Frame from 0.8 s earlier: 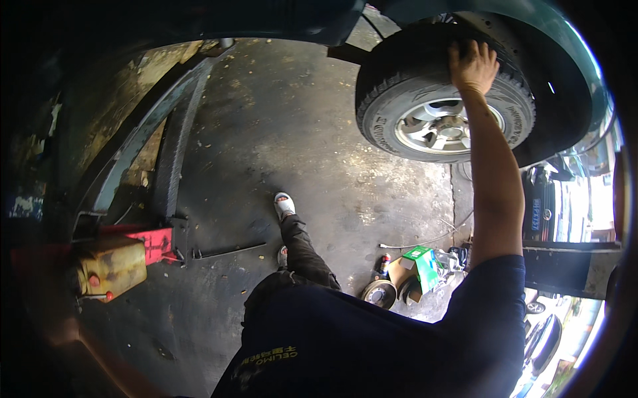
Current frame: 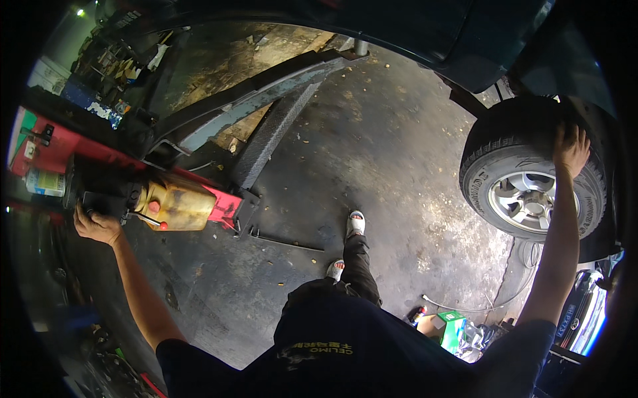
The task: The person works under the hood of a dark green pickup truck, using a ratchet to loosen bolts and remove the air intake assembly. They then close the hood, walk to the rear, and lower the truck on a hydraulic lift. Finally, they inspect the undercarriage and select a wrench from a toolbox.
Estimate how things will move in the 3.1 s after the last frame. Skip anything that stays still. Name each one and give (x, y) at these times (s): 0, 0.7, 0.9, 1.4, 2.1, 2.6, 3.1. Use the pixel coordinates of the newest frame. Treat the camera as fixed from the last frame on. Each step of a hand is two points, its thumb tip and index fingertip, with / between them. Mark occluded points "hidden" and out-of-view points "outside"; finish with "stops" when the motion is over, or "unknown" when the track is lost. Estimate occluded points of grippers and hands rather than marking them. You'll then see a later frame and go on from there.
dark green pickup truck: (439, 28) (435, 33) (431, 31) (465, 35) (468, 8) outside outside
left hand: (92, 212)/(77, 200) (94, 213)/(79, 201) (95, 213)/(80, 199) (96, 212)/(80, 202) (94, 207)/(83, 197) (99, 207)/(87, 196) (104, 208)/(92, 195)
right hand: (563, 126)/(576, 122) (568, 120)/(577, 119) (568, 118)/(577, 118) (574, 115)/(583, 114) (581, 110)/(589, 103) stops

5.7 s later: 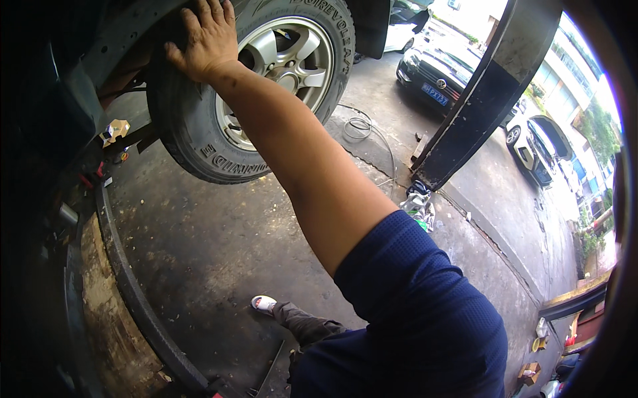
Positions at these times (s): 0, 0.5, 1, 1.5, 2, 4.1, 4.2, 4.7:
dark green pickup truck: (45, 104) (39, 111) (21, 167) (24, 158) hidden hidden hidden hidden
right hand: (169, 49)/(186, 9) (168, 42)/(187, 3) (176, 35)/outside (182, 22)/outside unknown

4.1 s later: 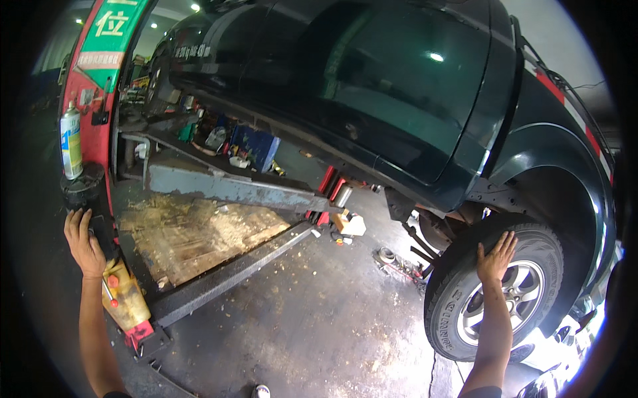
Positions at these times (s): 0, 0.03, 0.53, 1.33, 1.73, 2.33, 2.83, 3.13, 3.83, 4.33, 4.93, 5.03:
dark green pickup truck: (389, 99) (390, 98) (393, 93) (393, 94) (394, 96) (396, 97) (399, 99) (398, 100) (401, 99) (403, 101) (401, 118) (404, 115)
left hand: (90, 232)/(86, 210) (90, 232)/(86, 211) (95, 235)/(88, 213) (96, 239)/(90, 219) (98, 242)/(91, 222) (100, 245)/(92, 225) (102, 248)/(94, 228) (104, 251)/(95, 230) (107, 255)/(99, 234) stops
right hand: (483, 245)/(508, 232) (482, 246)/(507, 232) (477, 250)/(500, 237) (467, 261)/(489, 245) (467, 261)/(488, 246) (468, 260)/(487, 246) (461, 268)/(479, 253) (455, 275)/(474, 259) (447, 279)/(470, 263) (445, 280)/(469, 265) (440, 284)/(463, 269) (440, 284)/(464, 269)

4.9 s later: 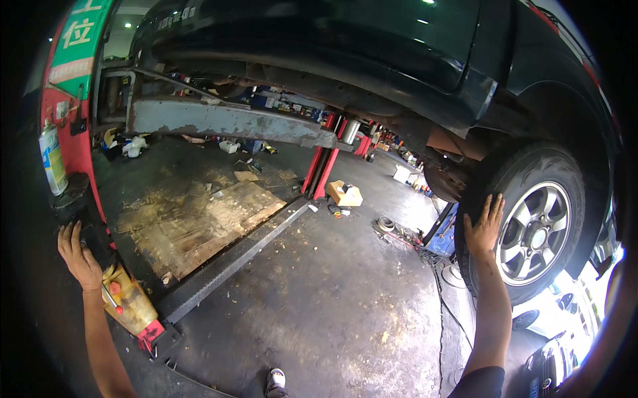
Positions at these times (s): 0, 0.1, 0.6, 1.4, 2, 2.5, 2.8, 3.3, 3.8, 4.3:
dark green pickup truck: (394, 42) (396, 38) (393, 28) (238, 63) stops
left hand: (84, 245)/(76, 223) (85, 245)/(76, 223) (88, 247)/(79, 226) (80, 249)/(73, 225) (43, 244)/(37, 225) (45, 249)/(38, 236) (57, 253)/(49, 243) (105, 256)/(97, 254) (159, 266)/(157, 271) (185, 230)/(185, 236)
right hand: (470, 217)/(492, 195) (470, 217)/(492, 195) (467, 217)/(492, 195) (390, 307)/(403, 293) outside (305, 384)/(303, 388) (306, 382)/(304, 387) (292, 353)/(291, 355) (277, 293)/(276, 296) (279, 246)/(279, 249)

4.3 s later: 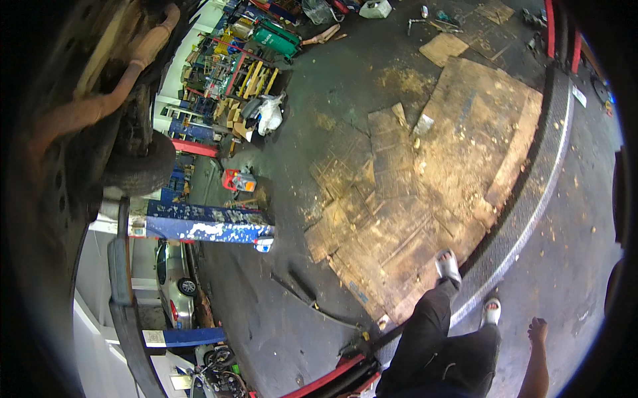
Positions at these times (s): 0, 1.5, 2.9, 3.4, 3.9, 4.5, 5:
left hand: (365, 366)/(369, 364) (263, 140)/(267, 145) (273, 138)/(276, 144) (271, 136)/(274, 142) (278, 136)/(281, 141) (310, 139)/(315, 144) (335, 141)/(341, 146)
right hand: (535, 317)/(531, 323) (279, 65)/(280, 68) (211, 9)/(205, 9) (145, 8)/(141, 11) (121, 23)/(117, 23) stops

